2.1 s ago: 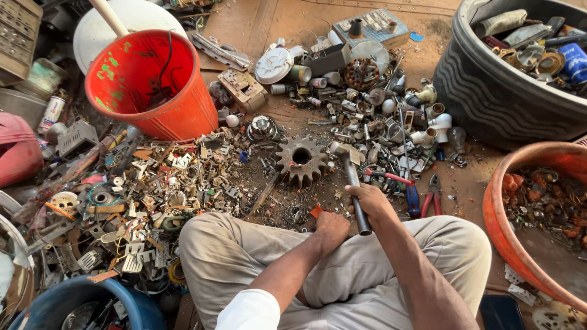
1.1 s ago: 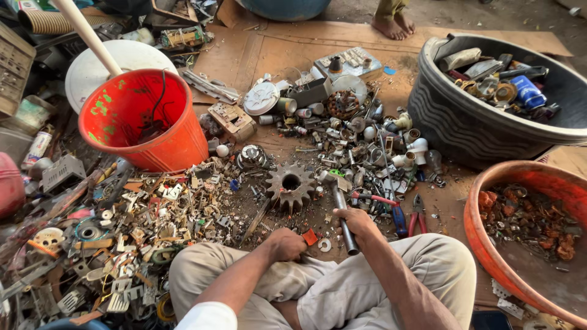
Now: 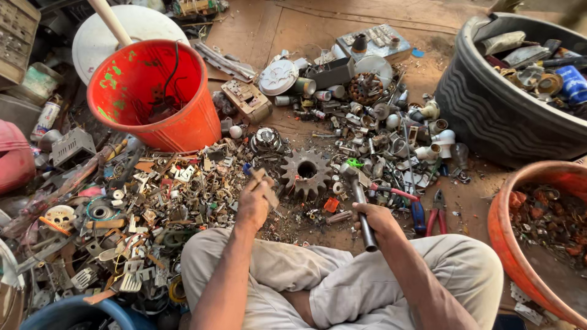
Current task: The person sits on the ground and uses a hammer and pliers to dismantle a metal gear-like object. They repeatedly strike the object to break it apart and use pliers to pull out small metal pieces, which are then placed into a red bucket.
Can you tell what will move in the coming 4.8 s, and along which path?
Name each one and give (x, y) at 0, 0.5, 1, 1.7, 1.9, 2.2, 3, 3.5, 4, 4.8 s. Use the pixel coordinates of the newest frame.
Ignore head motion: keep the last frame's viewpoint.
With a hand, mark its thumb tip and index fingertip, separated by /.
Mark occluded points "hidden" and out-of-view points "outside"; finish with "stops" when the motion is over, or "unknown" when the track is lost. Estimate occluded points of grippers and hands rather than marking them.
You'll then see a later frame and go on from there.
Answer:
steel hammer: (360, 202) (353, 203) (348, 201) (339, 169) (331, 162) (327, 165) (327, 157) (383, 146) (337, 157) (319, 167)
small metal component: (260, 182) (294, 159) (297, 161) (301, 165) (303, 166) (302, 170) (305, 169) (302, 168) (302, 165) (300, 171)
left hand: (264, 183)/(266, 172) (296, 162)/(302, 162) (298, 165)/(302, 165) (299, 172)/(300, 167) (298, 172)/(299, 164) (296, 172)/(299, 166) (298, 172)/(301, 169) (297, 173)/(301, 169) (297, 169)/(297, 173) (299, 175)/(299, 175)
right hand: (356, 204)/(354, 210) (351, 207)/(352, 212) (345, 207)/(347, 212) (337, 192)/(343, 175) (331, 183)/(339, 162) (330, 190)/(334, 167) (329, 181)/(335, 160) (357, 172)/(367, 166) (335, 182)/(344, 163) (329, 185)/(334, 180)

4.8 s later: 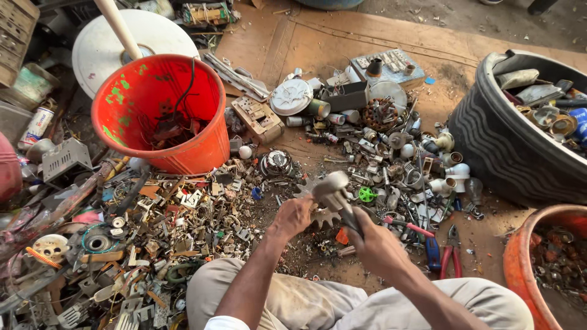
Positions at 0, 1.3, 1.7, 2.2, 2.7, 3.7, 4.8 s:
steel hammer: (343, 206) (362, 212) (344, 224) (343, 230) (350, 221) (354, 283) outside
small metal component: (313, 200) (314, 203) (316, 208) (313, 206) (314, 200) (312, 210) (287, 228)
left hand: (313, 205)/(312, 204) (312, 204)/(312, 206) (312, 206)/(313, 205) (312, 208)/(312, 209) (312, 212)/(314, 213) (318, 228)/(314, 220) (283, 228)/(287, 225)
right hand: (354, 228)/(358, 221) (364, 234)/(373, 211) (354, 231)/(356, 216) (349, 237)/(354, 218) (348, 232)/(354, 210) (342, 283)/(354, 277) (325, 234)/(327, 225)

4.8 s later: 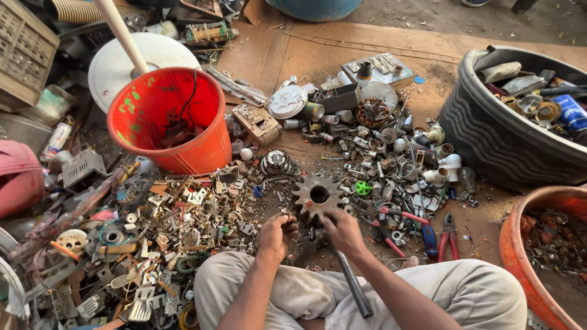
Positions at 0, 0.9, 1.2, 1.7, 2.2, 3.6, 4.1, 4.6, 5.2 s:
small metal component: (288, 216) (316, 221) (325, 232) stops
left hand: (284, 216)/(288, 214) (316, 221)/(320, 217) (326, 234)/(328, 228) (324, 232)/(328, 225) (324, 230)/(322, 228) stops
right hand: (324, 220)/(326, 213) (332, 220)/(324, 220) (333, 232)/(329, 232) (333, 230)/(324, 225) (331, 230)/(326, 227) (335, 227)/(332, 225) stops

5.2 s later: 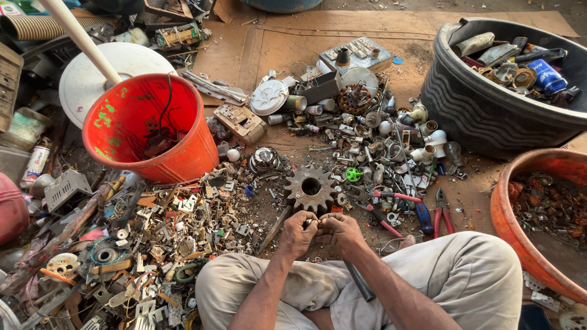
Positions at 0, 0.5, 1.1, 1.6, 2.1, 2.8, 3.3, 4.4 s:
right hand: (324, 219)/(321, 218) (326, 220)/(323, 220) (323, 218)/(319, 218) (324, 219)/(320, 218) (322, 218)/(319, 218) (319, 218)/(315, 216) (318, 220)/(317, 219) (311, 228)/(310, 224)

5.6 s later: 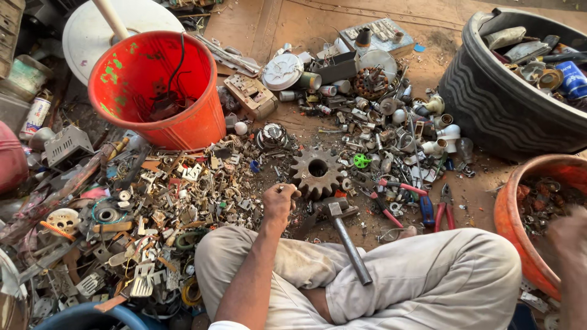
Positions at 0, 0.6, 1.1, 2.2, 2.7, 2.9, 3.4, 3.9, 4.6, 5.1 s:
small metal component: (283, 190) (279, 189) (279, 188) (291, 194) (308, 200) (310, 199) (316, 200) stops
left hand: (295, 187)/(296, 188) (291, 185)/(291, 187) (292, 184)/(291, 186) (284, 182)/(291, 180) (300, 191)/(312, 185) (305, 194)/(319, 189) (310, 196)/(324, 195) (314, 198)/(324, 200) (319, 203)/(322, 193) (317, 210)/(321, 194)
right hand: (549, 215)/(548, 219) (307, 182)/(314, 176) (304, 180)/(310, 182) (422, 215)/(429, 199) (318, 206)/(318, 200) (313, 207)/(310, 206) (315, 208)/(312, 210) (323, 203)/(319, 205) (325, 200)/(321, 204) (326, 198)/(322, 199)

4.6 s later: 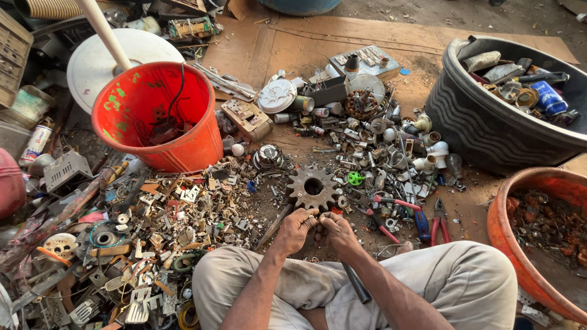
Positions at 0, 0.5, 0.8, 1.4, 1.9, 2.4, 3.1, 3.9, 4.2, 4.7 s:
small metal component: (316, 217) (317, 219) (314, 221) (312, 221) (310, 227) (308, 223) (309, 221) (296, 216) (308, 218) (309, 219)
left hand: (315, 219)/(318, 210) (314, 227)/(317, 211) (318, 230)/(317, 214) (321, 235)/(315, 218) (308, 215)/(305, 214) (316, 230)/(309, 216) (313, 226)/(308, 216) (306, 215)/(299, 208) (315, 222)/(308, 212) (312, 224)/(301, 211)
right hand: (321, 217)/(317, 221) (323, 215)/(318, 216) (321, 218)/(318, 217) (321, 220)/(317, 218) (318, 224)/(312, 222) (319, 222)/(315, 220) (319, 223)/(316, 218) (349, 208)/(347, 204) (333, 207)/(322, 217) (317, 223)/(315, 227)

